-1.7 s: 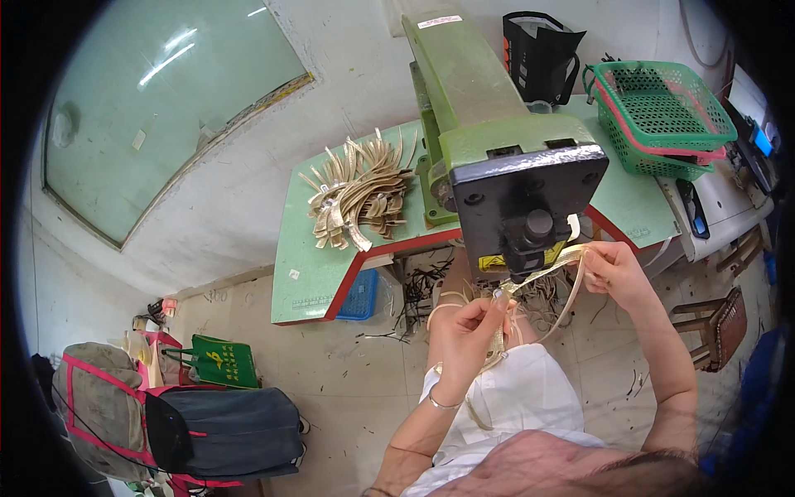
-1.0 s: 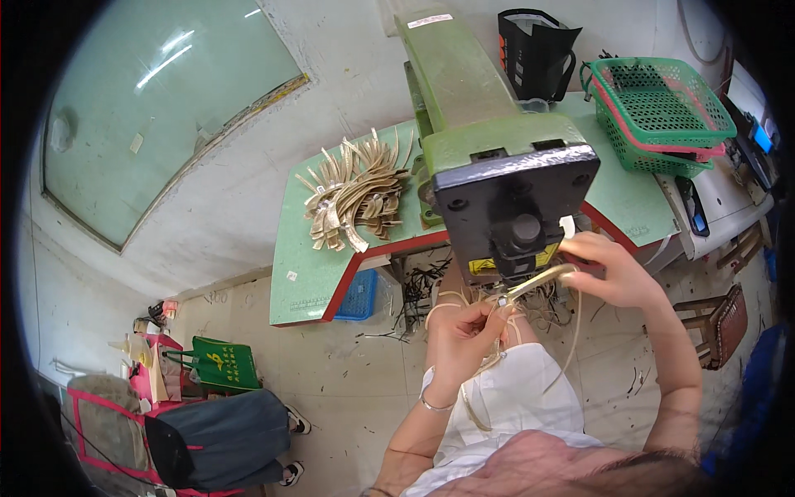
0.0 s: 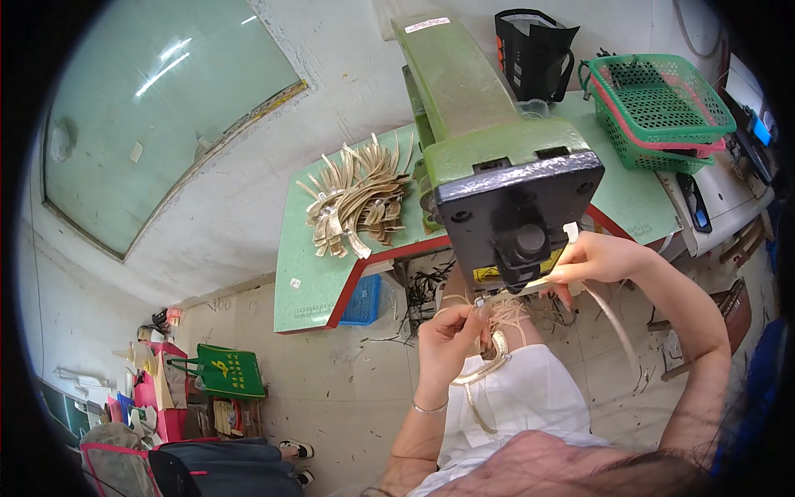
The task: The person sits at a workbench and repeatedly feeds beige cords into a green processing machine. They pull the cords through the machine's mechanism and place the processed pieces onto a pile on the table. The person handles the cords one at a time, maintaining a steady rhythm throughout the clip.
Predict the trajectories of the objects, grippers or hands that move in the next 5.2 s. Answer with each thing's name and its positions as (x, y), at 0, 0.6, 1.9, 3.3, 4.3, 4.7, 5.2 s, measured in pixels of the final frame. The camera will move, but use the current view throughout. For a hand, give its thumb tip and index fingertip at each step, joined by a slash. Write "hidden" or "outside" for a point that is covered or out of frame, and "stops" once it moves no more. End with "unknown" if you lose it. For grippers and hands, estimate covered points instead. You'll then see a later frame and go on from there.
beige forked strap: (512, 293) (489, 303) (488, 308) (532, 297) (483, 300) (468, 301) (452, 308)
left hand: (482, 311)/(489, 315) (458, 328)/(473, 332) (463, 326)/(472, 334) (506, 312)/(512, 320) (392, 288)/(392, 291) (526, 305)/(535, 298) (451, 314)/(464, 324)
right hand: (549, 279)/(566, 298) (547, 275)/(553, 290) (520, 297)/(526, 314) (546, 289)/(549, 279) (544, 281)/(528, 260) (525, 295)/(505, 272) (520, 313)/(511, 290)

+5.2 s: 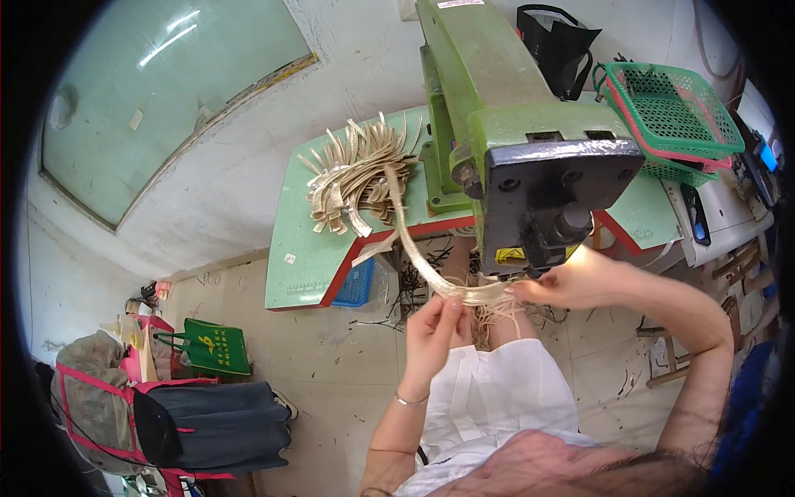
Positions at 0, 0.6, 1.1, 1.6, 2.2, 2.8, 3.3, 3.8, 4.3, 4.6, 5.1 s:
beige forked strap: (457, 292) (545, 293) (526, 286) (494, 294) (540, 279) (500, 289) (490, 290) (489, 308) (383, 244) (349, 211) hidden
left hand: (456, 298)/(467, 310) (518, 309)/(524, 316) (499, 298)/(507, 308) (482, 298)/(478, 291) (487, 297)/(492, 299) (470, 305)/(479, 312) (453, 301)/(453, 296) (489, 299)/(491, 308) (374, 252)/(384, 249) (361, 198)/(354, 159) (362, 192)/(355, 175)
right hand: (526, 302)/(518, 278) (564, 269)/(564, 308) (556, 282)/(552, 297) (524, 287)/(520, 258) (580, 255)/(551, 278) (556, 274)/(559, 287) (530, 288)/(525, 279) (540, 283)/(541, 299) (510, 308)/(506, 325) (533, 324)/(528, 334) (712, 168)/(701, 175)

